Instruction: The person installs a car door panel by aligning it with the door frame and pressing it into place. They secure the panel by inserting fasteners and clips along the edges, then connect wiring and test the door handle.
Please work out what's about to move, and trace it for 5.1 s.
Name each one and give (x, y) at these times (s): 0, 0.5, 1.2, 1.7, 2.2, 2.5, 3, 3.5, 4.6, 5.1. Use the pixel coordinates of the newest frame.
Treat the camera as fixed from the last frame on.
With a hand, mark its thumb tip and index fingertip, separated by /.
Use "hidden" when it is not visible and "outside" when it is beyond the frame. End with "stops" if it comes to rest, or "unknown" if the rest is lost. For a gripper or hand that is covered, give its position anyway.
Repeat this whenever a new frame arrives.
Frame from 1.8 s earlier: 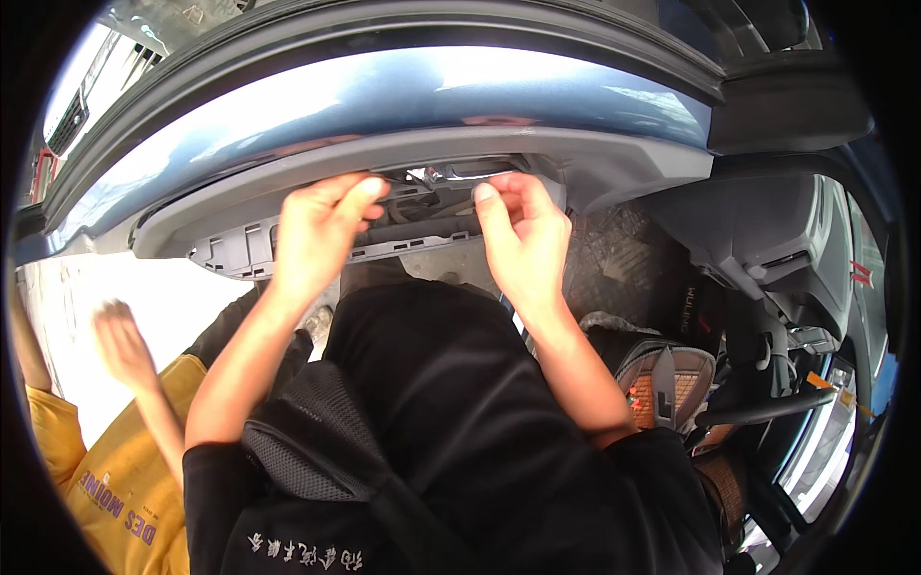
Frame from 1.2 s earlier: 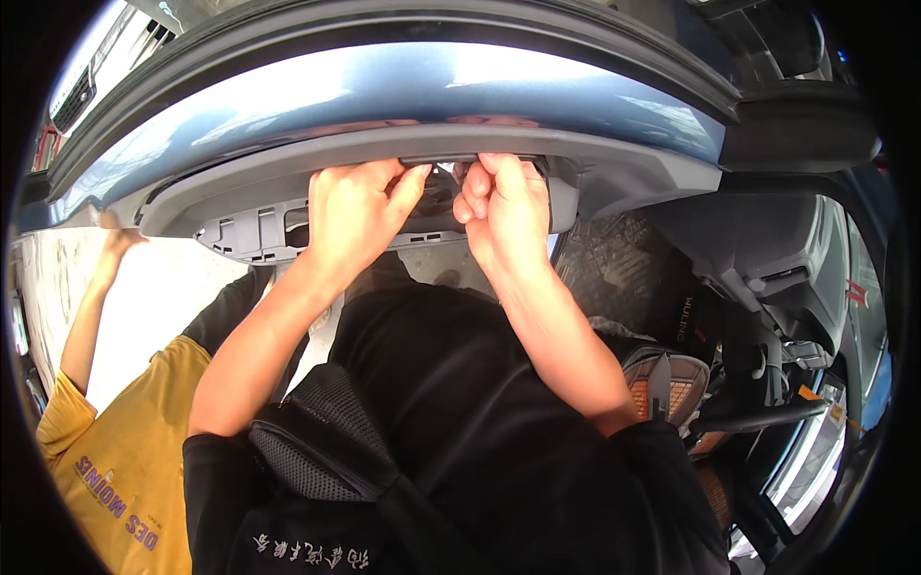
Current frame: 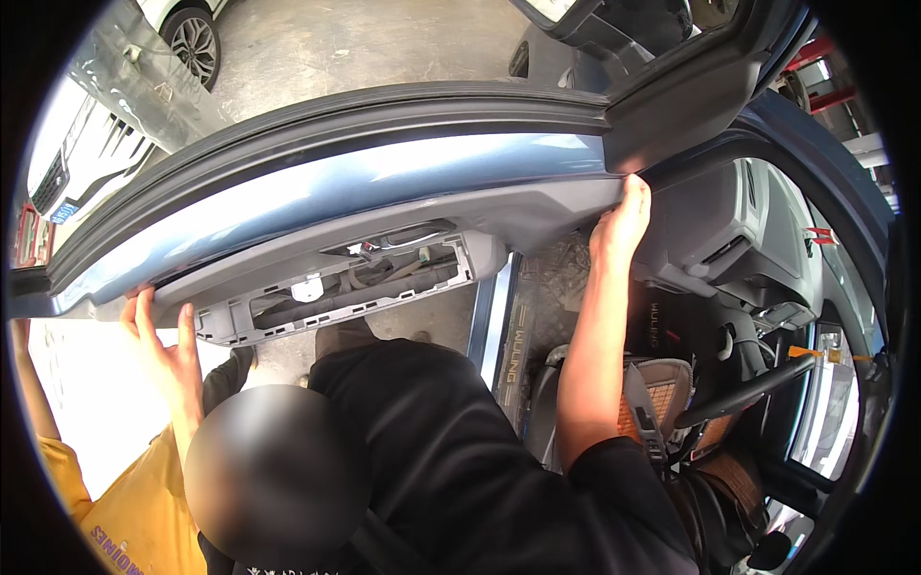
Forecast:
grey plastic door trim panel: (367, 259) (373, 257) (365, 253) (356, 260) (350, 263) (359, 261) (355, 263) (355, 263) (327, 272) (337, 302)
left hand: (179, 309)/(147, 288) (222, 312)/(204, 268) (232, 315)/(220, 308) (235, 317)/(219, 313) (239, 320)/(225, 314) (237, 319)/(226, 313) (239, 322)/(226, 312) (238, 327)/(227, 316) (170, 332)/(152, 295) (163, 344)/(154, 321)
right hand: (632, 177)/(626, 175) (631, 177)/(625, 179) (639, 171)/(631, 176) (641, 168)/(631, 178) (639, 169)/(629, 175) (636, 166)/(625, 175) (634, 164)/(619, 175) (632, 164)/(611, 170) (654, 167)/(638, 177) (662, 175)/(646, 182)

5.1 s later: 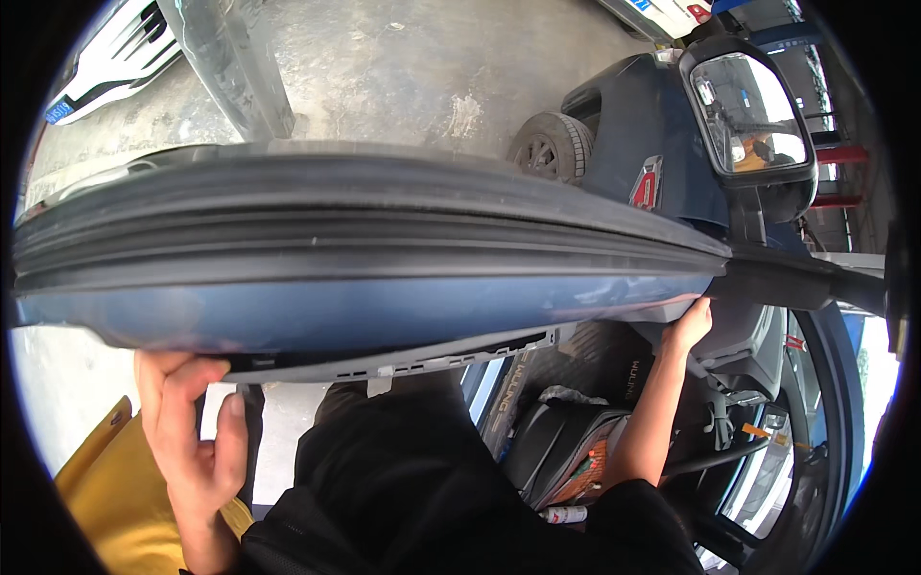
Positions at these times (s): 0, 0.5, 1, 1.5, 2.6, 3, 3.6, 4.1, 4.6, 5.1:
grey plastic door trim panel: (446, 354) (440, 370) (482, 335) (537, 328) (568, 327) (593, 320) (552, 323) (526, 316) (502, 310) (455, 292)
left hand: (226, 401)/(217, 371) (213, 407)/(212, 383) (203, 370)/(198, 338) (193, 379)/(176, 323) (192, 376)/(181, 342) (496, 417)/(511, 390) (507, 427)/(506, 395) (364, 475)/(348, 469) (230, 388)/(183, 382) (218, 315)/(168, 307)
right hand: (711, 289)/(693, 286) (704, 304)/(695, 313) (703, 293)/(696, 299) (696, 298)/(685, 303) (688, 302)/(675, 310) (682, 301)/(670, 307) (687, 292)/(672, 303) (686, 286)/(672, 296) (685, 286)/(671, 287) (626, 319)/(623, 318)

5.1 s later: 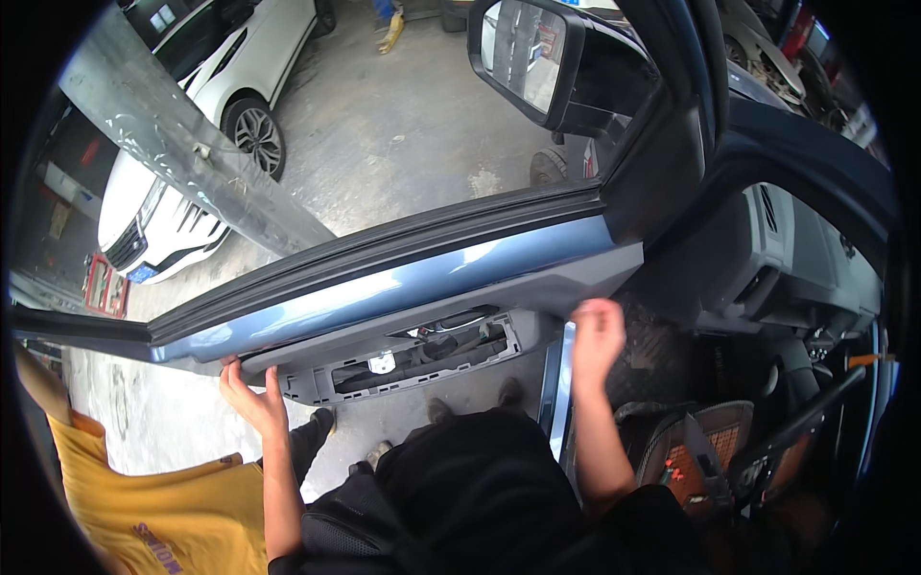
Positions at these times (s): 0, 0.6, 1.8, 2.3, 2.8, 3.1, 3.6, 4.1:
grey plastic door trim panel: (429, 333) (441, 338) (547, 349) (555, 353) (504, 355) (481, 358) (507, 301) (475, 352)
left hand: (268, 369)/(236, 361) (263, 371)/(242, 360) (596, 289)/(603, 270) (593, 275)/(578, 274) (611, 298)/(597, 296) (616, 302)/(603, 299) (623, 309)/(611, 304) (630, 294)/(615, 295)
right hand: (586, 304)/(585, 304) (650, 238)/(638, 239) (625, 238)/(609, 241) (684, 468)/(682, 475) (681, 489)/(684, 490) (659, 359)/(662, 351) (642, 249)/(630, 250) (616, 254)/(610, 263)

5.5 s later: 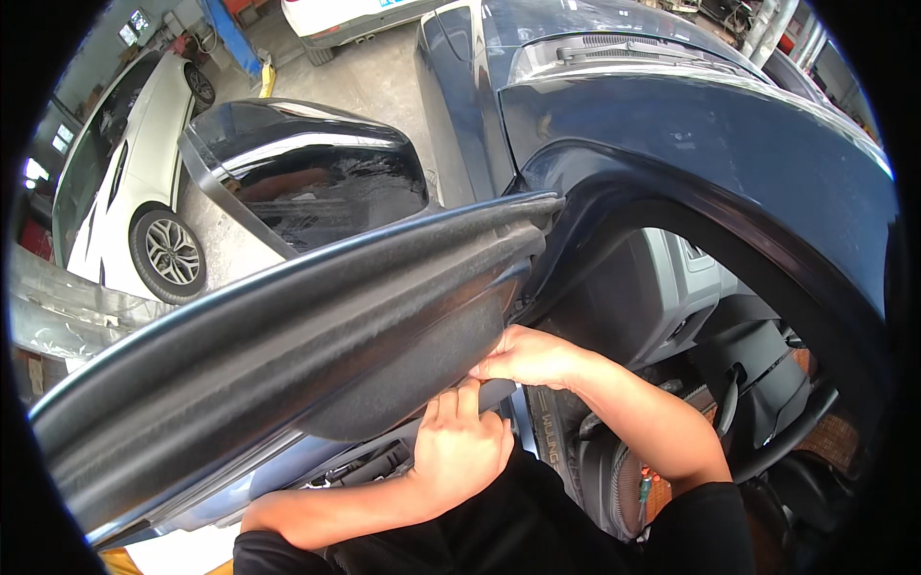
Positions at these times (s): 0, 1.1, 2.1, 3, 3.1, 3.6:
grey plastic door trim panel: (377, 460) (494, 394) (445, 468) (430, 451) (428, 449) (420, 440)
left hand: (502, 429)/(481, 427) (499, 424)/(481, 427) (504, 440)/(491, 419) (501, 447)/(499, 443) (500, 446)/(492, 441) (507, 436)/(498, 394)
right hand: (473, 369)/(472, 376) (479, 363)/(477, 373) (537, 351)/(524, 335) (585, 352)/(578, 340) (600, 357)/(595, 346) (552, 342)/(542, 340)

